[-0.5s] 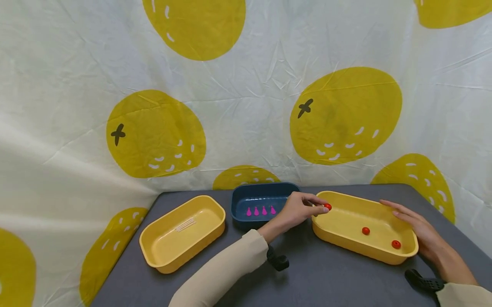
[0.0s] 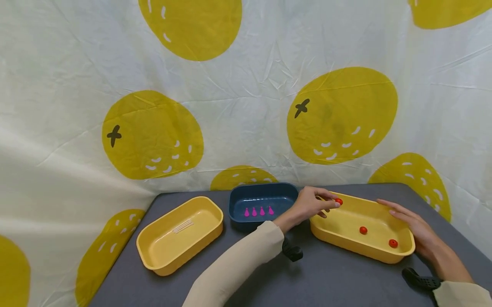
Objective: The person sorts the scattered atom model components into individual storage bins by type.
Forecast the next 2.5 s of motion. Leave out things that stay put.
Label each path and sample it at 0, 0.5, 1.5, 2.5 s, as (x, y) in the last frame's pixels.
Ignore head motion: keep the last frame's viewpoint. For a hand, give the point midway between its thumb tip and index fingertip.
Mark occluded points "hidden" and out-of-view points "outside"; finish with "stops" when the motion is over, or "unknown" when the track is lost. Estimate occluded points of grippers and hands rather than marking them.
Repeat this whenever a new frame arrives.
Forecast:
small red atom ball: (339, 201) (350, 203) (355, 215) (351, 219)
left hand: (345, 203) (358, 206) (361, 218) (358, 220)

